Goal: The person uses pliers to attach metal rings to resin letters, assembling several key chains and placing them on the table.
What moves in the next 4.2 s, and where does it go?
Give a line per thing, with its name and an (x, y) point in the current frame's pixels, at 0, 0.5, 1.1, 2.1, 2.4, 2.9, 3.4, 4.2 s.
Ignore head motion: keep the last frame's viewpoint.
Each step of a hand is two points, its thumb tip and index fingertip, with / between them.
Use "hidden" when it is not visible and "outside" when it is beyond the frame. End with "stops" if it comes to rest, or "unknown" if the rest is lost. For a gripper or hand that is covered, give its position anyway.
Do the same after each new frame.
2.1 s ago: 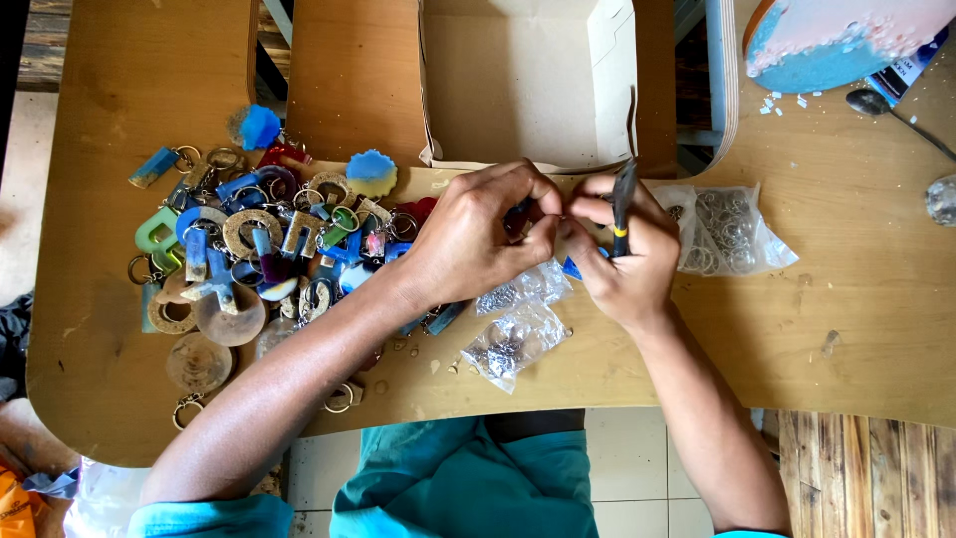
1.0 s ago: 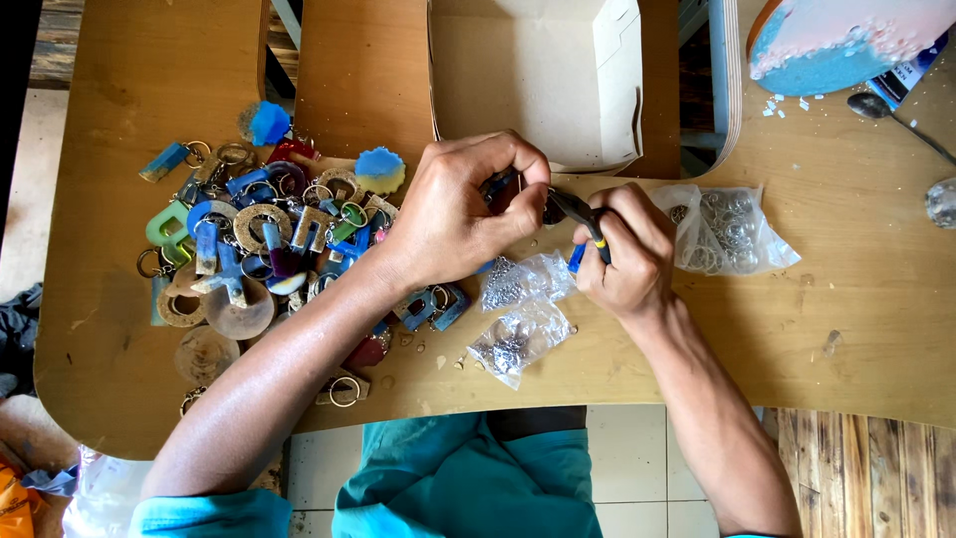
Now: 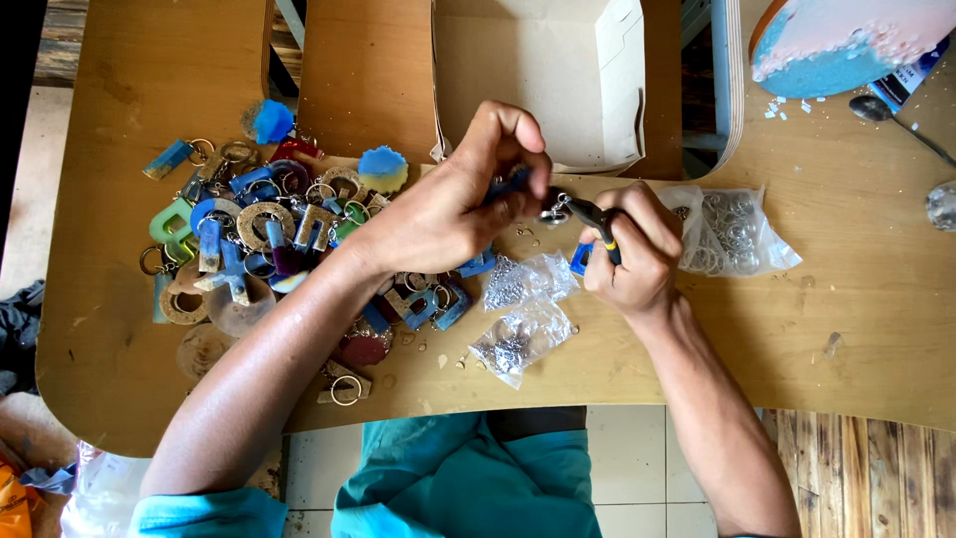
black pliers with yellow band: (599, 224) (612, 220) (600, 230) (581, 239) (567, 249) (579, 232) (600, 221) (595, 225)
gold and blue resin letter H: (508, 187) (492, 156) (526, 178) (519, 202) (507, 213) (502, 211) (534, 192) (525, 193)
metal key ring with chain: (556, 209) (568, 210) (556, 213) (531, 228) (503, 245) (520, 223) (563, 185) (555, 207)
left hand: (515, 206)/(537, 157) (503, 179)/(510, 141) (543, 228)/(559, 129) (500, 228)/(571, 152) (476, 242)/(560, 189) (497, 224)/(549, 165) (561, 222)/(547, 185) (539, 202)/(545, 199)
right hand: (612, 217)/(596, 241) (629, 218)/(604, 233) (609, 216)/(597, 239) (589, 231)/(578, 255) (571, 244)/(570, 263) (589, 243)/(573, 264) (610, 230)/(590, 238) (608, 220)/(592, 231)

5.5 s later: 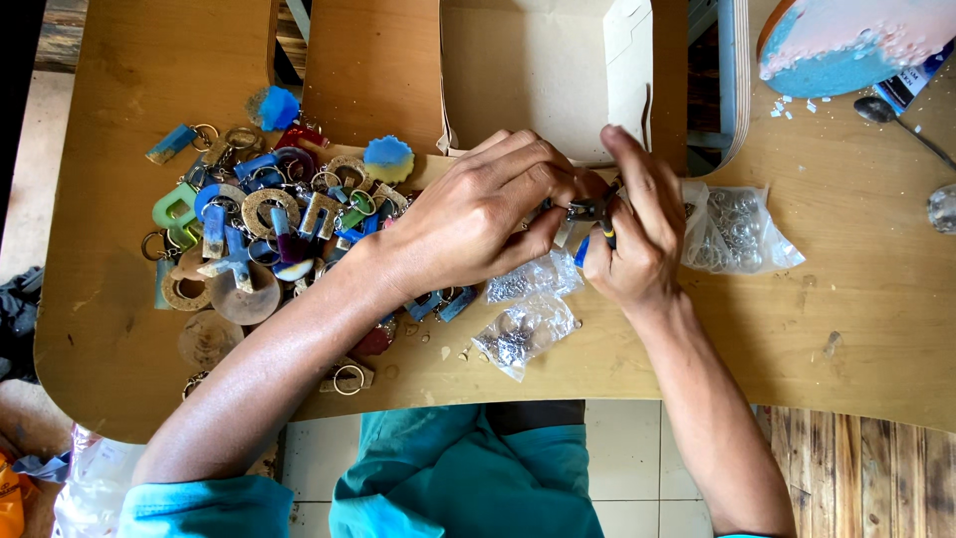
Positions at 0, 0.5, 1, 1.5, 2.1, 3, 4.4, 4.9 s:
black pliers with yellow band: (600, 215) (603, 216) (602, 219) (596, 215) (583, 225) (700, 186) (865, 181) (866, 163)
gold and blue resin letter H: (559, 226) (551, 222) (550, 223) (552, 222) (545, 262) (444, 223) hidden (327, 258)
blue and gold resin letter B: (583, 251) (583, 251) (583, 251) (583, 251) (583, 251) (583, 251) (583, 251) (609, 230)
metal key ring with chain: (550, 205) (552, 205) (551, 207) (544, 202) (522, 216) (393, 206) hidden hidden
left hand: (564, 203)/(562, 198) (570, 206)/(566, 202) (568, 204)/(564, 203) (559, 209)/(559, 203) (547, 241)/(547, 241) (409, 233)/(412, 221) (519, 245)/(505, 209) (591, 266)/(605, 243)
right hand: (609, 196)/(591, 179) (606, 186)/(600, 177) (615, 204)/(603, 206) (599, 201)/(578, 186) (589, 203)/(553, 190) (665, 192)/(649, 142) (820, 168)/(848, 123) (795, 166)/(815, 122)

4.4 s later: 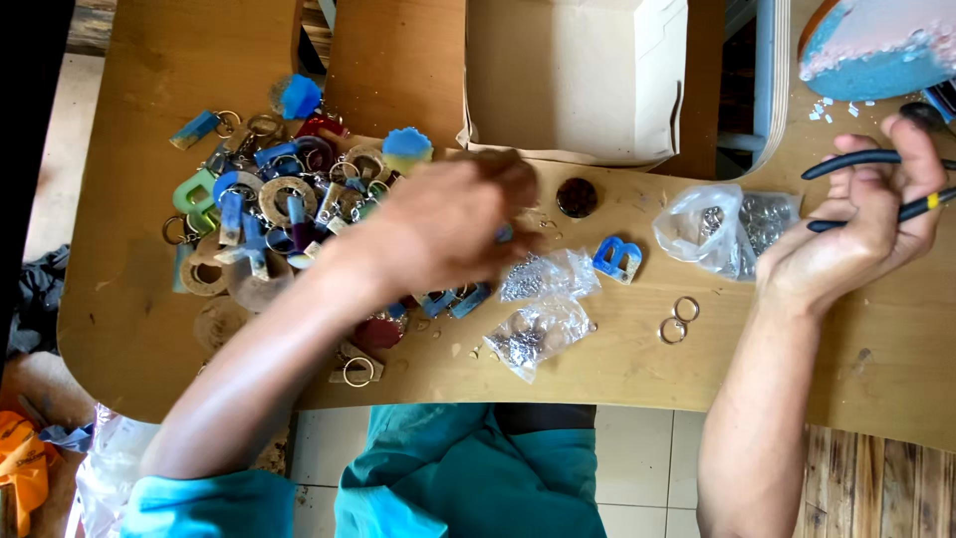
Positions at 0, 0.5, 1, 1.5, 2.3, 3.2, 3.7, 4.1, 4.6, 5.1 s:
black pliers with yellow band: (911, 194) (913, 175) (904, 174) (893, 170) (874, 164) (871, 159) (870, 159) (869, 157) (868, 158) (723, 194)
blue and gold resin letter B: (617, 260) (638, 238) (660, 216) (646, 196) hidden hidden hidden hidden (687, 173) (583, 154)
metal key ring with chain: hidden hidden hidden hidden hidden hidden hidden hidden (712, 217) (657, 202)
left hand: (536, 247)/(523, 209) (609, 270)/(625, 247) (626, 261)/(667, 210) (648, 171)/(646, 177) (704, 234)/(715, 224) (710, 230)/(715, 237) (713, 227)/(718, 224) (709, 231)/(718, 222) (710, 207)/(724, 197) (646, 189)/(651, 179)
right hand: (862, 178)/(896, 131) (834, 175)/(859, 129) (824, 175)/(845, 130) (817, 174)/(832, 130) (816, 177)/(827, 135) (813, 175)/(822, 134) (811, 175)/(819, 134) (810, 174)/(816, 133) (810, 174)/(819, 131) (666, 239)/(664, 195)

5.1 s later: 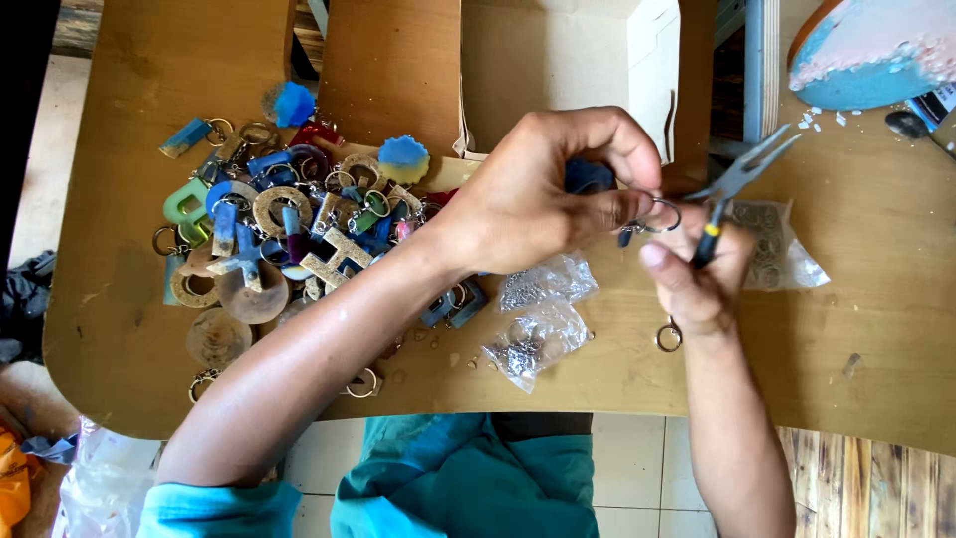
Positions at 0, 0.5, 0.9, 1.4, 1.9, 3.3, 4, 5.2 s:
black pliers with yellow band: (717, 206) (696, 214) (671, 210) (635, 204) (651, 210) (614, 248) stops
blue and gold resin letter B: (589, 178) (550, 177) (524, 194) hidden hidden (512, 213) stops
metal key ring with chain: (656, 218) (621, 214) (580, 222) hidden hidden (580, 218) (584, 219) (566, 252)
left hand: (644, 204)/(650, 195) (603, 198)/(612, 192) (550, 212)/(567, 204) (589, 240)/(593, 223) (593, 253)/(593, 228) (551, 223)/(561, 218) (562, 225)/(567, 216) (568, 223)/(571, 221)
right hand: (661, 250)/(659, 206) (619, 242)/(612, 229) (621, 239)/(599, 239) (599, 242)/(589, 254) (617, 247)/(617, 253) (613, 248)/(590, 223) (623, 246)/(608, 255) (624, 244)/(619, 241)

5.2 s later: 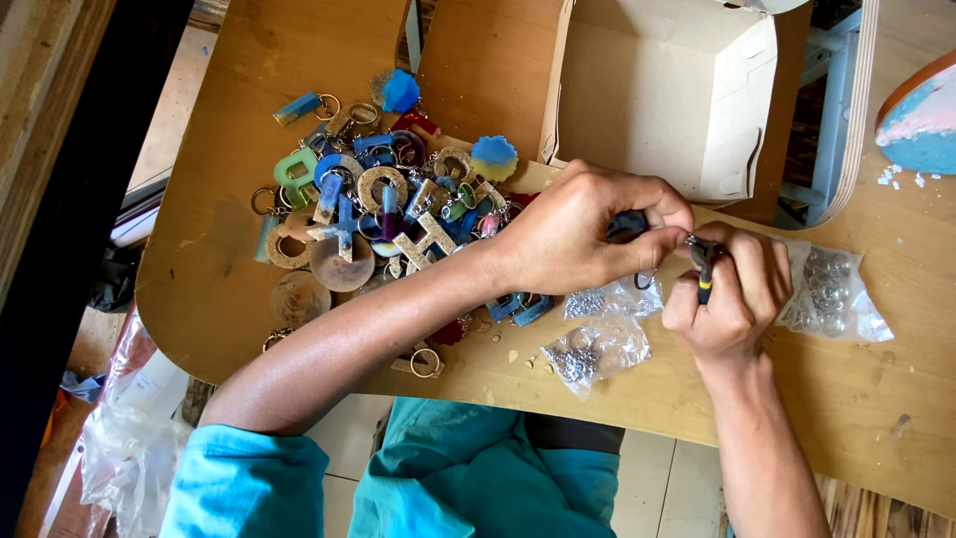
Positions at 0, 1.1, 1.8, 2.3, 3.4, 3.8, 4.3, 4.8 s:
black pliers with yellow band: (705, 269) (709, 282) (697, 283) (691, 285) (674, 279) (676, 279) (678, 271) (689, 264)
blue and gold resin letter B: (627, 226) (630, 205) (660, 238) (662, 239) (649, 225) (641, 223) (644, 220) (662, 207)
metal key ring with chain: (657, 266) (657, 265) (643, 267) (645, 268) (632, 242) (632, 240) (643, 236) (671, 224)
left hand: (680, 237)/(683, 236) (660, 233)/(664, 189) (662, 232)/(697, 212) (661, 224)/(695, 214) (642, 247)/(671, 202) (646, 249)/(666, 193) (649, 240)/(659, 197) (678, 236)/(683, 175)
right hand: (710, 267)/(704, 264) (707, 262)/(701, 279) (702, 269)/(684, 283) (691, 272)/(675, 291) (669, 289)/(655, 300) (668, 290)/(658, 309) (670, 294)/(659, 309) (684, 274)/(666, 277)

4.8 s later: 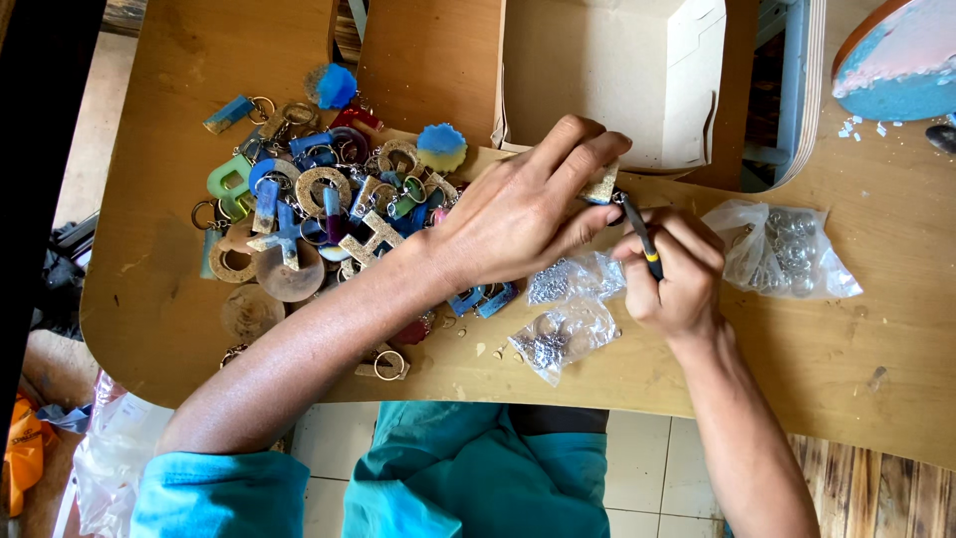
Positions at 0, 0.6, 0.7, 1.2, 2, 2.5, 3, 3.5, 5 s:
blue and gold resin letter B: (600, 182) (610, 196) (609, 194) (594, 206) (592, 215) (597, 220) (595, 222) (597, 221) (379, 189)
metal key ring with chain: (617, 199) (636, 191) (635, 191) (617, 201) (618, 211) (618, 209) (618, 206) (621, 210) hidden
left hand: (618, 211)/(620, 147) (627, 236)/(610, 155) (626, 227)/(612, 159) (600, 197)/(612, 193) (611, 203)/(604, 201) (613, 203)/(608, 197) (613, 205)/(609, 201) (612, 202)/(610, 203) (359, 194)/(358, 179)
right hand: (639, 248)/(622, 253) (646, 240)/(629, 244) (646, 239)/(628, 243) (636, 241)/(623, 248) (661, 232)/(646, 199) (654, 242)/(647, 230) (648, 242)/(633, 250) (642, 238)/(628, 212) (659, 241)/(624, 220)

